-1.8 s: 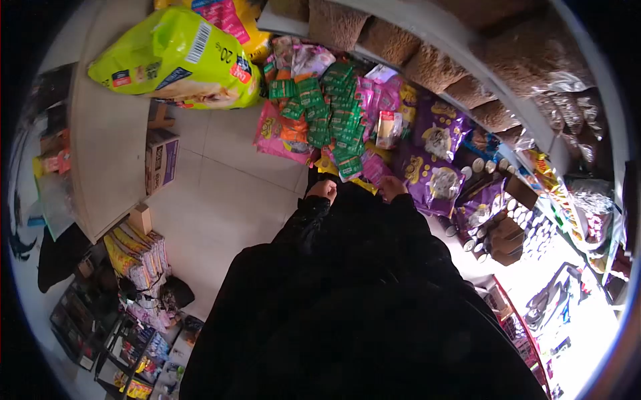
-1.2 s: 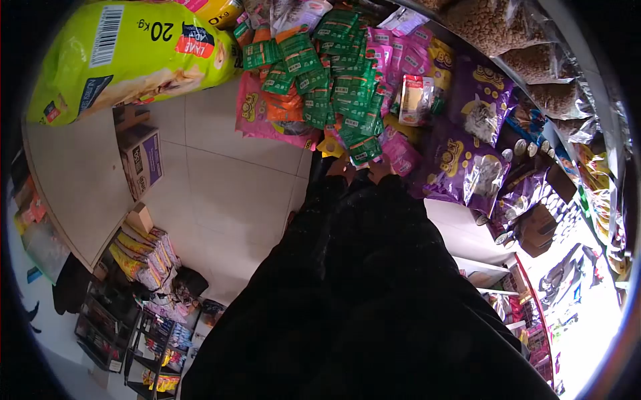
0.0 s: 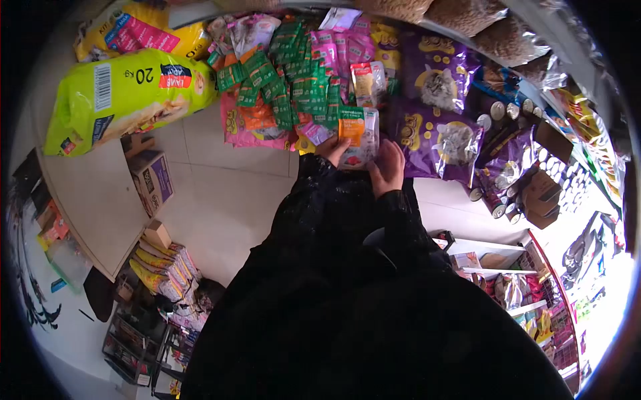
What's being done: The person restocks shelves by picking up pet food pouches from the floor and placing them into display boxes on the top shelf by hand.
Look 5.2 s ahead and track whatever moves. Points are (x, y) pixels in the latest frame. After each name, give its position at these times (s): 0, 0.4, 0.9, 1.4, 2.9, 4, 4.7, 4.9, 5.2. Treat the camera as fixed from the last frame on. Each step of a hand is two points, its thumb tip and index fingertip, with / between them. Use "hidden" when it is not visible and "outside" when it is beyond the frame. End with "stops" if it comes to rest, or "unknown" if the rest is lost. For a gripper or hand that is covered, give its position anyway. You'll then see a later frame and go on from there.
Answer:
green, orange and white pet food pouch: (358, 137) (454, 163) hidden hidden hidden hidden hidden hidden hidden
left hand: (350, 140)/(351, 137) (412, 182)/(414, 160) unknown
right hand: (369, 163)/(382, 145) (462, 206)/(492, 166) unknown

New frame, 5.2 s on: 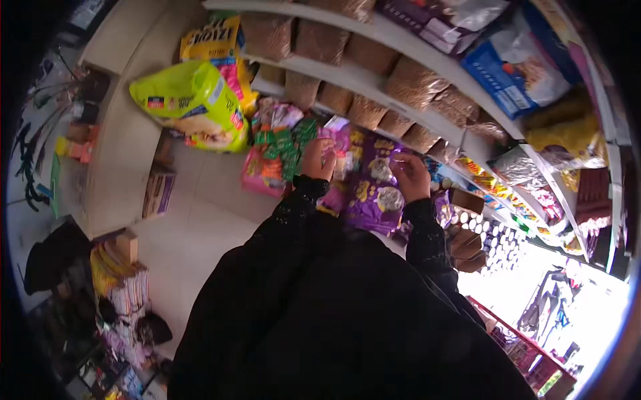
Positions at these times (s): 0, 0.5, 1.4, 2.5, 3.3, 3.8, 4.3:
green, orange and white pet food pouch: hidden (317, 170) (321, 177) (339, 178) (415, 138) (518, 126) hidden
left hand: (335, 150)/(333, 143) (315, 197)/(313, 195) (315, 191)/(313, 182) (333, 185)/(334, 187) (401, 139)/(409, 118) (502, 125)/(515, 93) unknown
right hand: (396, 164)/(396, 160) (347, 197)/(346, 194) (324, 184)/(324, 178) (348, 187)/(354, 182) (443, 149)/(447, 140) (602, 189)/(608, 165) unknown

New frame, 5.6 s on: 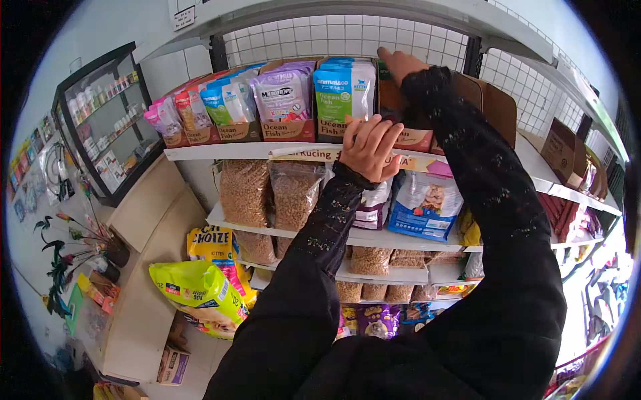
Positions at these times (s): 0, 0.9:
green, orange and white pet food pouch: (387, 73) (397, 83)
right hand: (385, 63)/(383, 54) (385, 99)/(392, 92)

